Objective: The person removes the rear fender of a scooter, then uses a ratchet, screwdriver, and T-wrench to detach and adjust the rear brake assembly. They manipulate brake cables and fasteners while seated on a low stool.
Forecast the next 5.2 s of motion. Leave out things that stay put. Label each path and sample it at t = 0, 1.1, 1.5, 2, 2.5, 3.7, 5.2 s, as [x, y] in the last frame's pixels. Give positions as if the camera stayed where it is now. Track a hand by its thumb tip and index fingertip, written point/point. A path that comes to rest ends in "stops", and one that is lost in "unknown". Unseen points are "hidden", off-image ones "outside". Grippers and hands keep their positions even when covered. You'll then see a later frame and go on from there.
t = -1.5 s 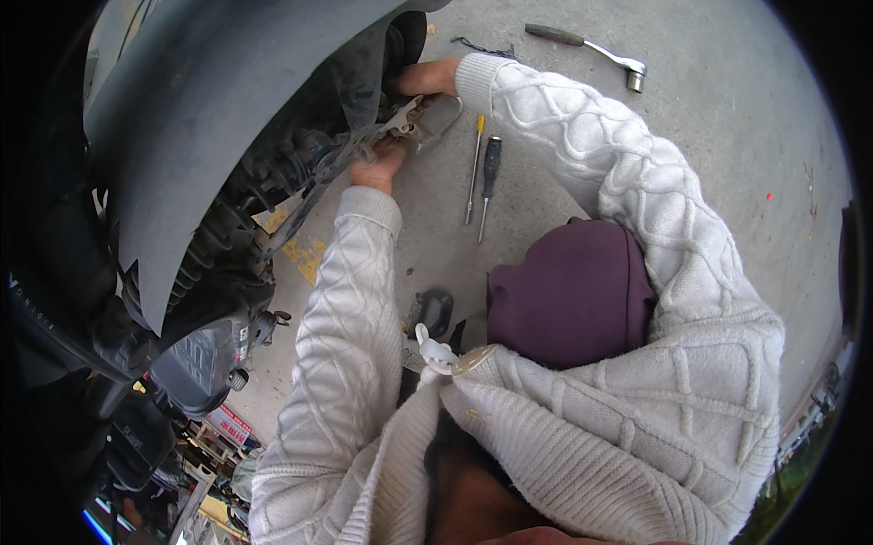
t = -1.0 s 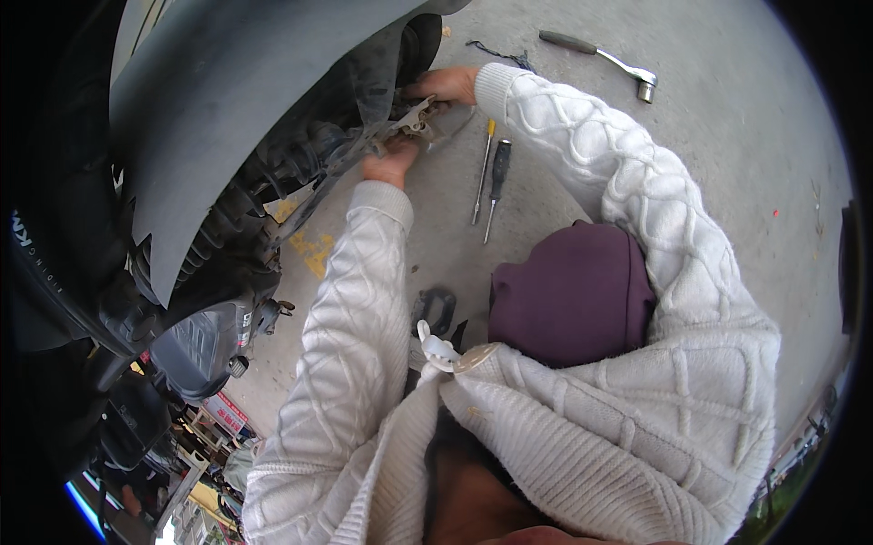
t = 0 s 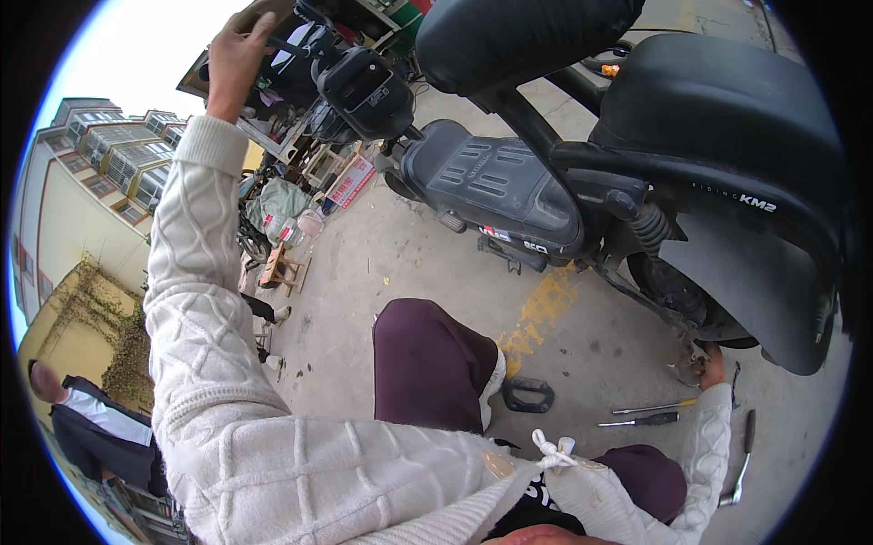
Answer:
dark gray plastic rear fender: [747, 289] [747, 289] [747, 289] [747, 289] [747, 289] [747, 289] [735, 270]
right hand: [709, 339]/[703, 340] [690, 372]/[678, 379] [709, 355]/[705, 360] [734, 324]/[756, 309] [721, 369]/[734, 360] [717, 351]/[727, 346] [769, 340]/[753, 336]

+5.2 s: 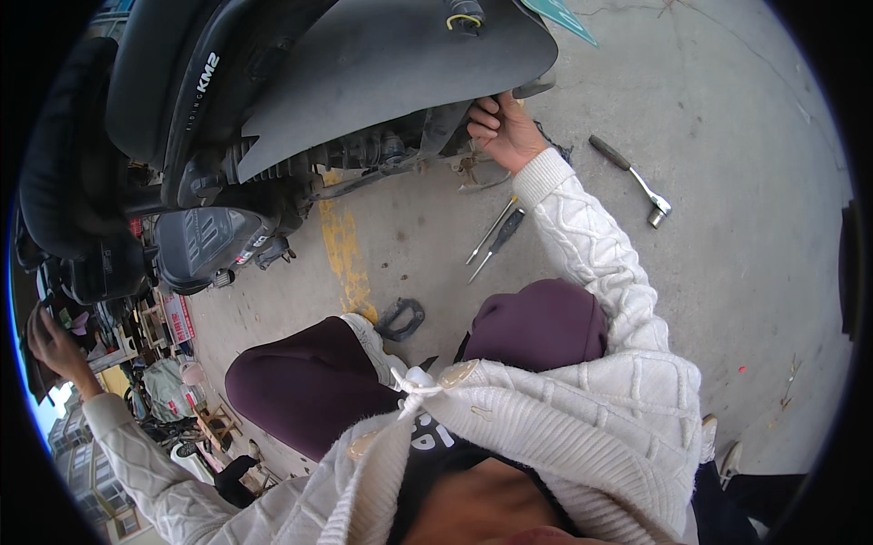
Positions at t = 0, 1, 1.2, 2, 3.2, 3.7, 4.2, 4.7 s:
dark gray plastic rear fender: [402, 75] [487, 67] [585, 69] [515, 135] stops
left hand: [46, 312]/[38, 304] [413, 123]/[419, 86] [537, 112]/[535, 102] [482, 249]/[483, 242] [476, 217]/[482, 220] [435, 194]/[441, 195] [398, 246]/[402, 244] [421, 263]/[423, 260]
right hand: [516, 80]/[494, 93] [544, 89]/[541, 103] [622, 74]/[623, 84] [589, 129]/[538, 125] [638, 79]/[647, 87] [531, 172]/[547, 166] [525, 160]/[516, 144] [525, 158]/[527, 152]

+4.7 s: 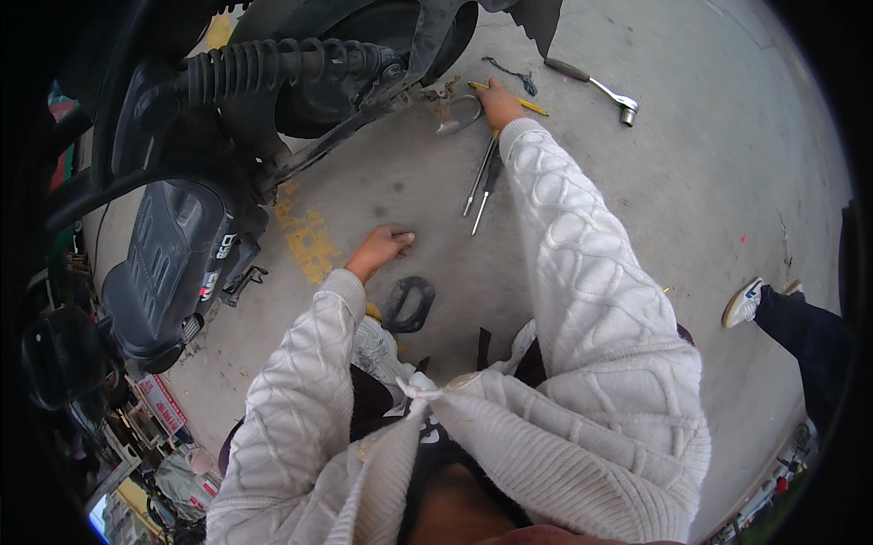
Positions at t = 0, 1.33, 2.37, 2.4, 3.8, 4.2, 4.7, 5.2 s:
metal brake linkage with cable: [441, 99] [431, 98] [423, 97] [423, 97] [441, 99] [436, 96] [448, 96] [450, 98]
left hand: [411, 234]/[410, 233] [413, 108]/[422, 105] [412, 107]/[414, 101] [412, 107]/[414, 101] [417, 99]/[421, 97] [420, 100]/[425, 98] [426, 99]/[435, 99] [418, 93]/[431, 92]
right hand: [483, 99]/[482, 95] [444, 109]/[447, 101] [427, 108]/[429, 101] [427, 107]/[428, 101] [444, 125]/[454, 103] [432, 118]/[440, 103] [449, 109]/[462, 96] [443, 116]/[458, 101]

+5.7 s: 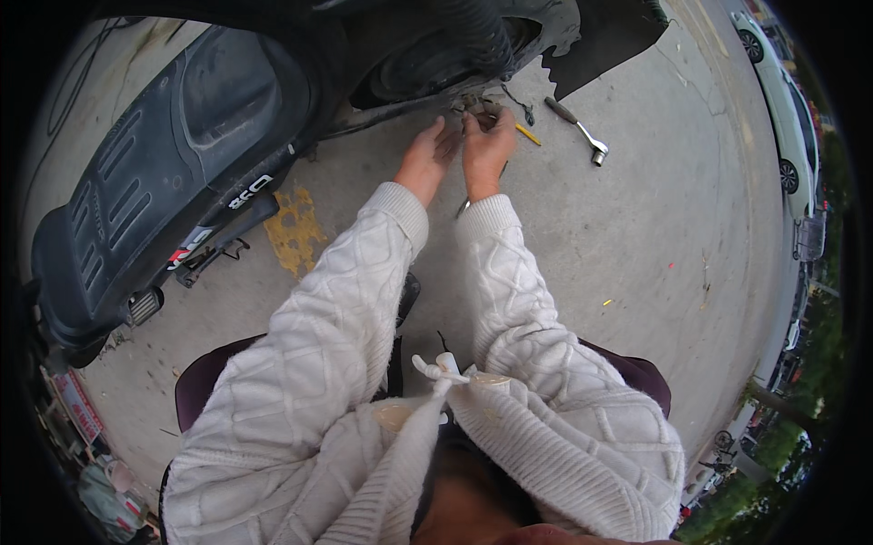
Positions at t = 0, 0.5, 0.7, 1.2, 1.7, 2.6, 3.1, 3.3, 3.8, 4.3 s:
left hand: [440, 116]/[447, 119] [435, 124]/[442, 131] [432, 126]/[438, 131] [426, 129]/[434, 134] [424, 129]/[430, 135] [444, 173]/[422, 154] [403, 231]/[399, 175] unknown
right hand: [468, 116]/[481, 112] [473, 115]/[484, 108] [471, 113]/[481, 110] [466, 110]/[483, 113] [486, 100]/[470, 112] [490, 104]/[474, 107] [472, 109]/[480, 110] [482, 105]/[473, 111] [461, 108]/[483, 112] [473, 102]/[454, 118]

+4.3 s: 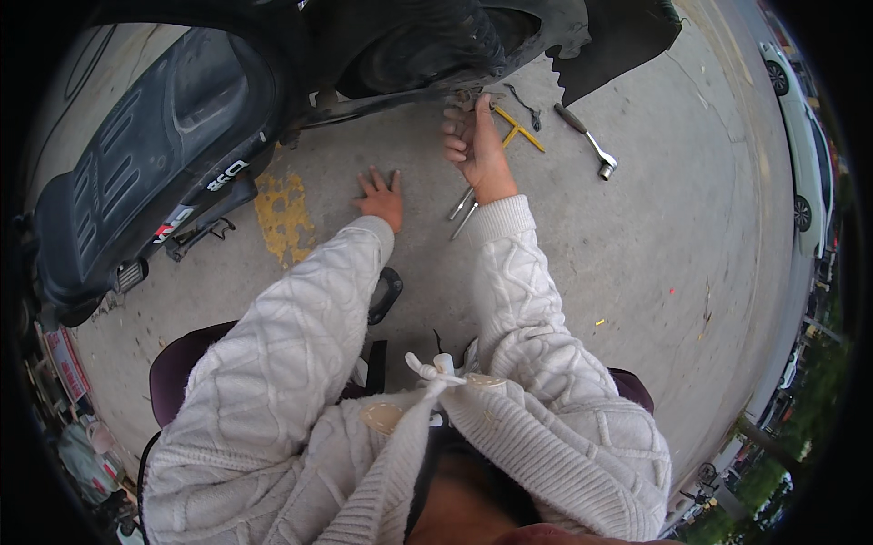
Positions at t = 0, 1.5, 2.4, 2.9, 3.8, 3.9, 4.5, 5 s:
left hand: [394, 225]/[393, 170] [395, 206]/[399, 172] [394, 203]/[398, 173] [396, 225]/[396, 170] [391, 209]/[397, 175] [391, 210]/[396, 175] [393, 236]/[391, 177] [393, 239]/[390, 180]
right hand: [471, 99]/[450, 115] [475, 102]/[480, 116] [477, 98]/[479, 114] [478, 102]/[453, 113] [479, 102]/[462, 104] [456, 110]/[458, 113] [457, 120]/[471, 112] [456, 130]/[473, 122]

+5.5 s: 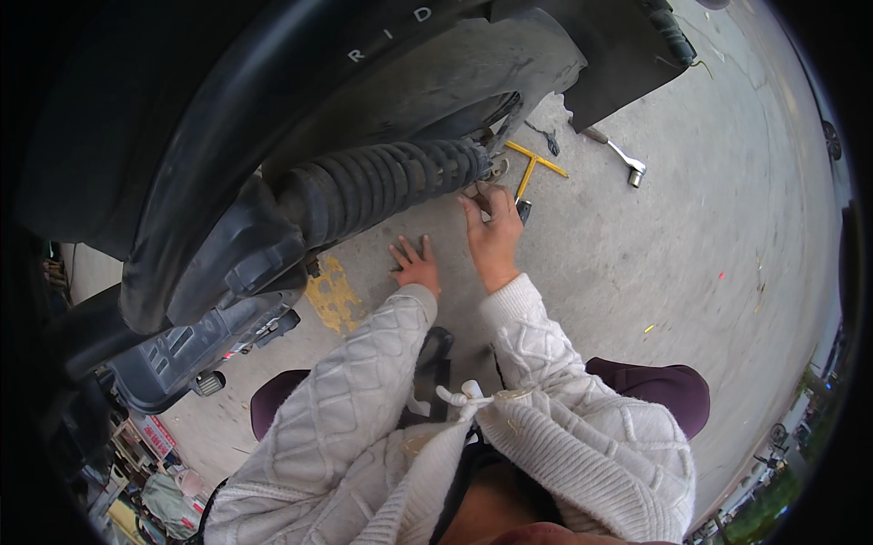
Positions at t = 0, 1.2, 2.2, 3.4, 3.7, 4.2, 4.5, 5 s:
metal brake linkage with cable: [484, 183] [483, 174] [475, 169] [468, 177] [475, 168] [470, 167] [469, 172] [467, 160]
left hand: [437, 288]/[424, 236] [435, 286]/[422, 233] [429, 269]/[409, 226] [417, 247]/[404, 245] [423, 249]/[406, 245] [429, 250]/[415, 246] stops
right hand: [464, 198]/[480, 189] [461, 187]/[464, 198] [460, 178]/[482, 176] [462, 174]/[486, 159] [477, 168]/[472, 176] [477, 166]/[473, 166] [472, 173]/[475, 168] [473, 153]/[452, 174]

